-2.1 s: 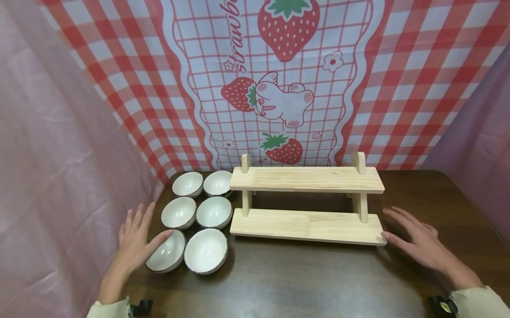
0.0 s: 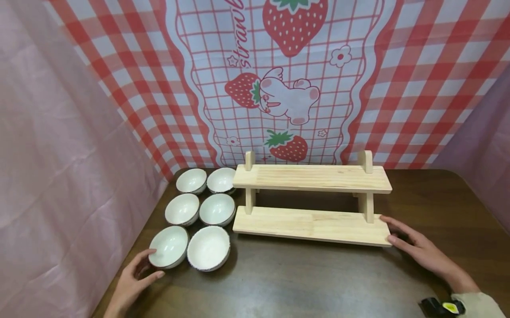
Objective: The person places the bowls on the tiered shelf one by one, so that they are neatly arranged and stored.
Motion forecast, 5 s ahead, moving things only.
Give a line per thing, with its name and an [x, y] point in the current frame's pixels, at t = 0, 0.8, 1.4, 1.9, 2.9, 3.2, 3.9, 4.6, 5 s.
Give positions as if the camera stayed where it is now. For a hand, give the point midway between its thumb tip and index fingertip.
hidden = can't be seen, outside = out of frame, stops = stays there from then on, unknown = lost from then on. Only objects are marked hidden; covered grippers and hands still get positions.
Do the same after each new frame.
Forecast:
pale green-white bowl with dark rim: [169, 247] [169, 247] [168, 248] [163, 243] [172, 223] [179, 217] [198, 203] [214, 193] [221, 188]
left hand: [165, 259] [168, 264] [167, 264] [162, 262] [171, 242] [177, 236] [195, 221] [211, 208] [218, 204]

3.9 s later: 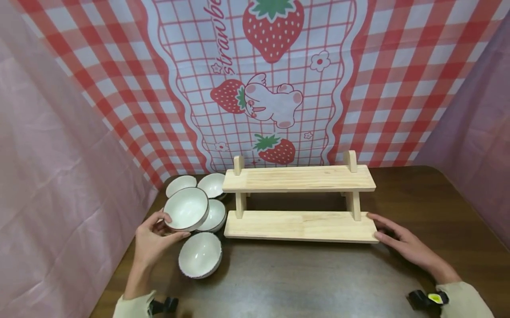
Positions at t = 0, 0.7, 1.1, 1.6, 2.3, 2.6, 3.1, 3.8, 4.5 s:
pale green-white bowl with dark rim: [186, 209] [202, 198] [209, 193] [215, 187] [232, 180] [238, 179] [247, 175] [262, 172] [276, 168]
left hand: [185, 228] [201, 214] [207, 209] [214, 203] [229, 196] [234, 193] [244, 190] [259, 186] [273, 184]

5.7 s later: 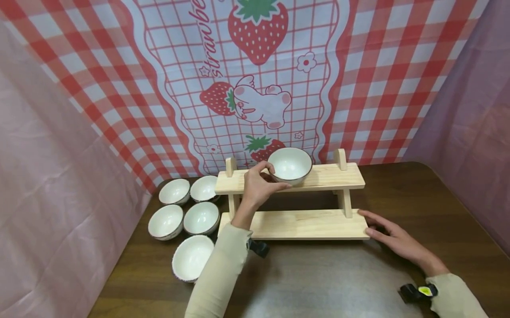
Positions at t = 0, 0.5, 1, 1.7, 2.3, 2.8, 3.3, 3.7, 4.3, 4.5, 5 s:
pale green-white bowl with dark rim: [290, 166] [300, 165] [309, 165] [326, 165] [333, 165] stops
left hand: [286, 180] [296, 178] [305, 178] [320, 178] [328, 178] [330, 176] [331, 170] [327, 167] [306, 167] [299, 169] [280, 176]

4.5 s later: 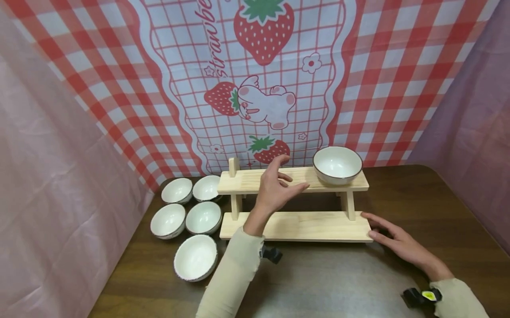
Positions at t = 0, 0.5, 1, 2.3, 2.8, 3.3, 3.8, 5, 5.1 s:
left hand: [303, 170] [283, 177] [262, 187] [204, 223] [190, 239] [187, 251] [188, 259] [199, 272] [198, 273]

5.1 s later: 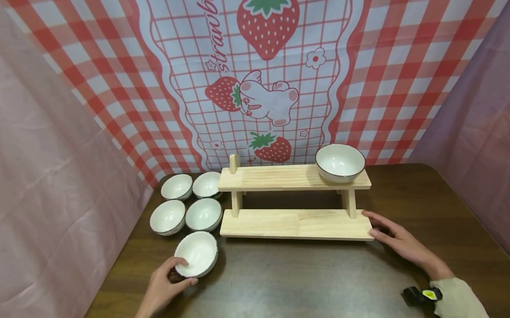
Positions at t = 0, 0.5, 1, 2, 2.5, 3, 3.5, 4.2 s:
white bowl with speckled rim: [196, 254] [196, 255] [195, 255] [189, 245] [190, 235] [194, 224] [200, 212] [217, 196]
left hand: [198, 271] [195, 274] [194, 274] [189, 266] [189, 256] [193, 244] [200, 231] [215, 214]

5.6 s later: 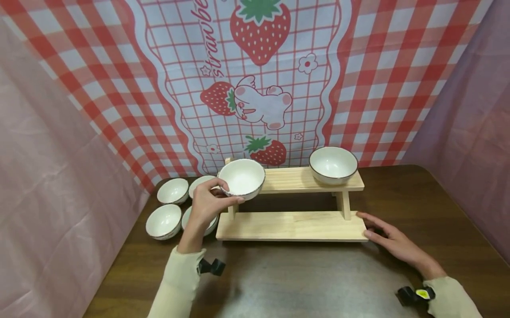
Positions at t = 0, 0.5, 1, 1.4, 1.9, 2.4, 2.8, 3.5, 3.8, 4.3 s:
white bowl with speckled rim: [241, 179] [249, 174] [258, 172] [265, 168] [273, 167] [279, 166] [282, 165] stops
left hand: [240, 195] [248, 190] [256, 186] [264, 183] [272, 181] [278, 180] [282, 179] [284, 179] [286, 175] [284, 172]

